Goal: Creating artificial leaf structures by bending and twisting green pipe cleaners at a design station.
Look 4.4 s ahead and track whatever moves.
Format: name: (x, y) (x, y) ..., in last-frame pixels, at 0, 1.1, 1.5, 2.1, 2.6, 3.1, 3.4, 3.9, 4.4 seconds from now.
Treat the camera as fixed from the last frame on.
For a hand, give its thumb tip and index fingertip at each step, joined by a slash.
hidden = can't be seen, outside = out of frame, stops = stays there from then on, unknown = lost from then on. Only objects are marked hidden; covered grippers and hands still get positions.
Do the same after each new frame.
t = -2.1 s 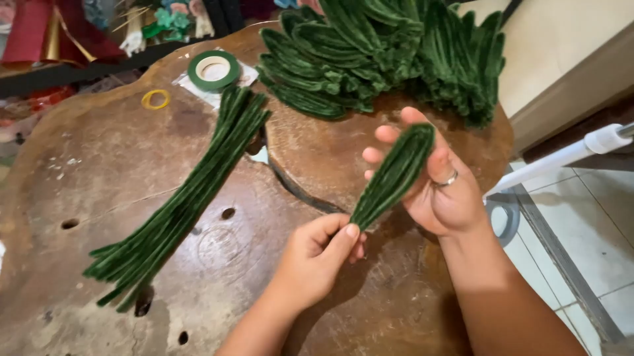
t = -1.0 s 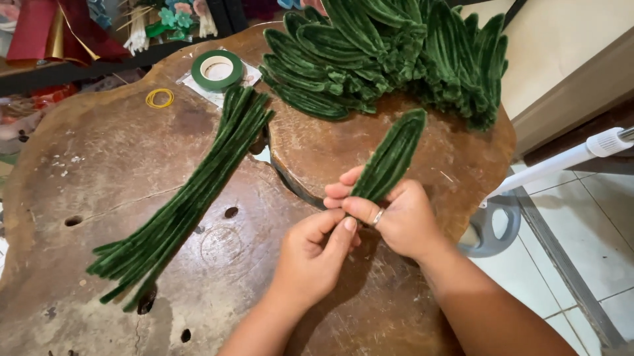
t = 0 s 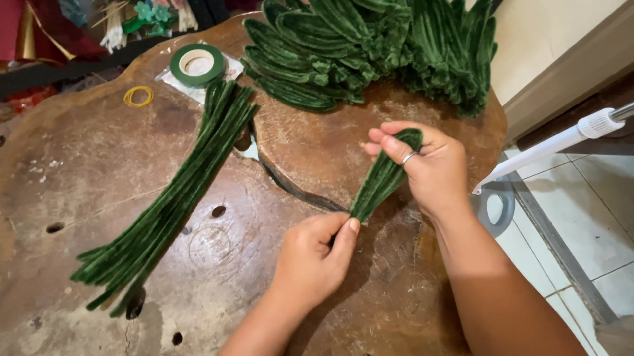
green pipe cleaner leaf: (384, 176) (271, 164) (258, 175) (352, 181) (372, 189) (368, 200) (353, 176) (346, 174) (364, 182)
left hand: (354, 221)/(344, 249) (315, 191)/(324, 206) (314, 190)/(323, 201) (344, 225)/(352, 252) (351, 243)/(338, 275) (358, 249)/(345, 283) (345, 221)/(347, 248) (342, 219)/(346, 241) (354, 227)/(355, 252)
right hand: (382, 142)/(380, 131) (333, 195)/(324, 202) (325, 203)/(319, 221) (354, 234)/(313, 195) (365, 216)/(362, 190) (374, 172)/(367, 159) (357, 221)/(340, 148) (344, 195)/(343, 182) (350, 187)/(341, 178)

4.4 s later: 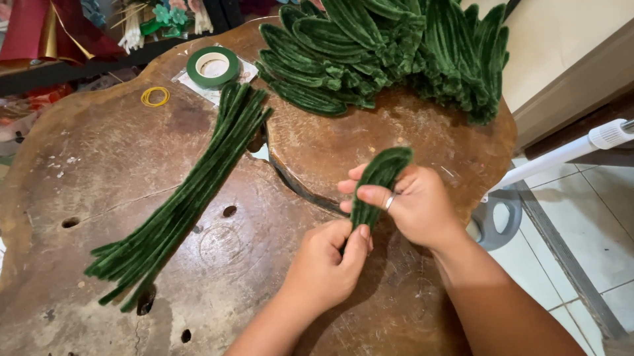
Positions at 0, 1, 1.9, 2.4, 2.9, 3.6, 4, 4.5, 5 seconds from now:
green pipe cleaner leaf: (374, 186) (362, 178) (293, 173) (296, 167) (296, 177) (295, 186) (295, 193) (300, 206) (331, 162)
left hand: (364, 230)/(364, 255) (354, 224)/(361, 245) (325, 192)/(331, 205) (331, 194)/(342, 206) (313, 195)/(324, 188) (312, 195)/(316, 169) (262, 174)/(261, 140) (263, 178)/(274, 159) (342, 204)/(348, 198)
right hand: (360, 191)/(352, 181) (337, 213)/(337, 175) (335, 212)/(331, 226) (332, 208)/(325, 211) (327, 219)/(333, 234) (326, 222)/(332, 240) (336, 219)/(336, 228) (326, 219)/(320, 221) (341, 174)/(337, 165)

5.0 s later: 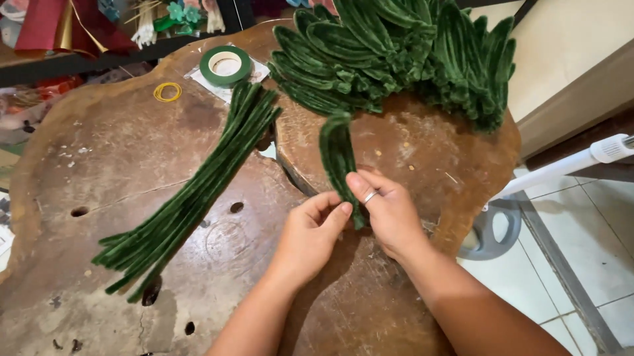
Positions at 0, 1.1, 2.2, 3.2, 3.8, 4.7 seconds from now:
green pipe cleaner leaf: (340, 163) (382, 194) (319, 168) (360, 182) (325, 163) (336, 205)
left hand: (348, 205)/(354, 199) (367, 232)/(374, 252) (340, 197)/(353, 190) (358, 222)/(369, 237) (349, 201)/(357, 212) (325, 199)/(327, 216)
right hand: (349, 175)/(345, 166) (376, 170)/(365, 161) (380, 165)/(374, 183) (360, 137)/(347, 140) (355, 198)/(358, 189) (371, 252)/(369, 266)

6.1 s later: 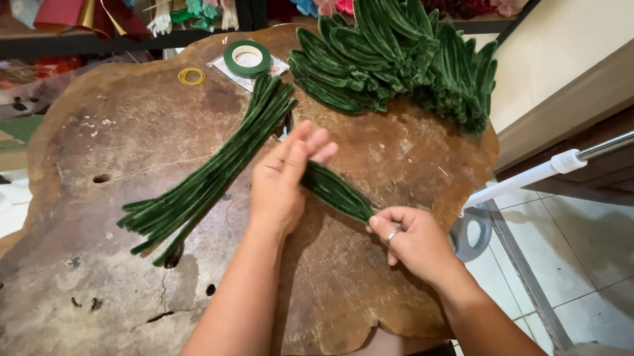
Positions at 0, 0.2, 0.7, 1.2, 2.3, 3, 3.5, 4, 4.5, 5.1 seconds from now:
green pipe cleaner leaf: (335, 192) (345, 188) (338, 190) (468, 58) hidden hidden hidden hidden hidden hidden
large bundle of green pipe cleaners: (218, 172) (218, 172) (218, 172) (218, 172) (357, 164) (252, 131) (211, 155) (231, 160) (222, 158) (229, 174)
left hand: (300, 142)/(307, 122) (276, 138)/(284, 120) (314, 152)/(331, 154) (321, 165)/(324, 150) (349, 224)/(346, 208) (262, 172)/(260, 172) (281, 209)/(272, 198) (232, 184)/(227, 175) (208, 164)/(206, 163) (225, 174)/(224, 169)
right hand: (379, 220)/(373, 226) (384, 216)/(380, 225) (376, 226)/(378, 247) (478, 74)/(473, 95) (353, 189)/(334, 180) (374, 168)/(353, 166) (375, 172)/(357, 167) (368, 182)/(352, 175) (364, 185)/(350, 179) (363, 188)/(350, 181)

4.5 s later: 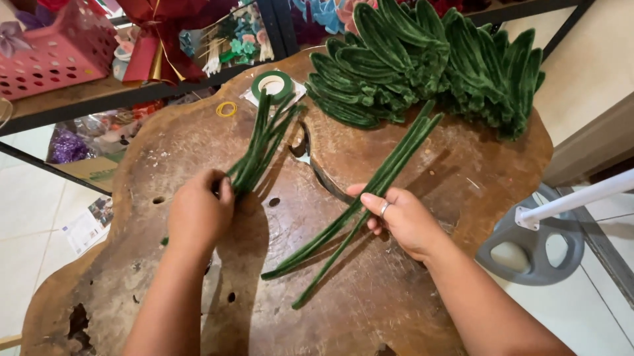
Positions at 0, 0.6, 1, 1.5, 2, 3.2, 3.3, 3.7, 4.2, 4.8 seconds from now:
large bundle of green pipe cleaners: (238, 178) (244, 191) (245, 189) (264, 196) (272, 173) stops
green pipe cleaner: hidden hidden hidden hidden hidden (367, 223) (371, 212) (387, 205) (387, 209) (368, 257)
left hand: (225, 184)/(226, 182) (239, 192)/(240, 187) (245, 197)/(244, 191) (261, 203)/(262, 200) (357, 216)/(358, 207) (364, 206)/(376, 183) (366, 206)/(378, 186) (371, 213)/(386, 205) (373, 215)/(387, 204) (374, 210)/(395, 217)
right hand: (365, 197)/(355, 192) (365, 200)/(356, 194) (363, 204)/(353, 197) (360, 206)/(352, 199) (369, 199)/(358, 195) (431, 152)/(421, 148) (416, 166)/(407, 157) (401, 179)/(394, 169) (398, 180)/(392, 180) (378, 188)/(366, 202)

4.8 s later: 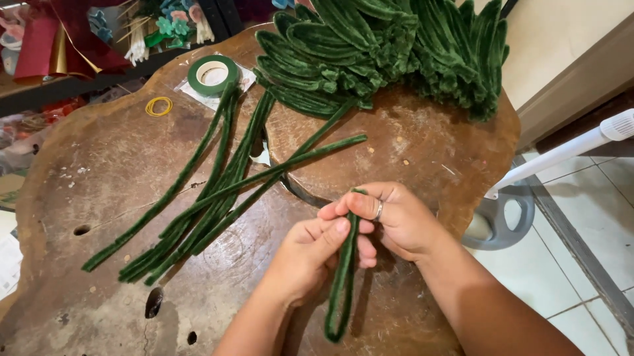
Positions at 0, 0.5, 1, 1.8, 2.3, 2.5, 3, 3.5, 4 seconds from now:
green pipe cleaner: (344, 272) (342, 267) (360, 246) (384, 209) (390, 203) (385, 200) (360, 225) stops
green pipe cleaner: (267, 173) (267, 173) (267, 173) (267, 173) (267, 173) (267, 173) (276, 165) (369, 197) (349, 214)
left hand: (346, 225)/(370, 228) (352, 222)/(366, 238) (364, 237)/(375, 256) (372, 254)/(376, 272) (375, 246)/(371, 283) (368, 252)/(362, 277) (274, 172)/(272, 167) (368, 254)/(397, 221) (341, 227)/(350, 197)
right hand: (348, 199)/(337, 215) (351, 187)/(337, 211) (369, 172)/(358, 181) (397, 151)/(386, 157) (412, 141)/(402, 148) (405, 139)/(397, 147) (379, 165)/(397, 146) (371, 169)/(362, 184) (366, 166)/(355, 170)

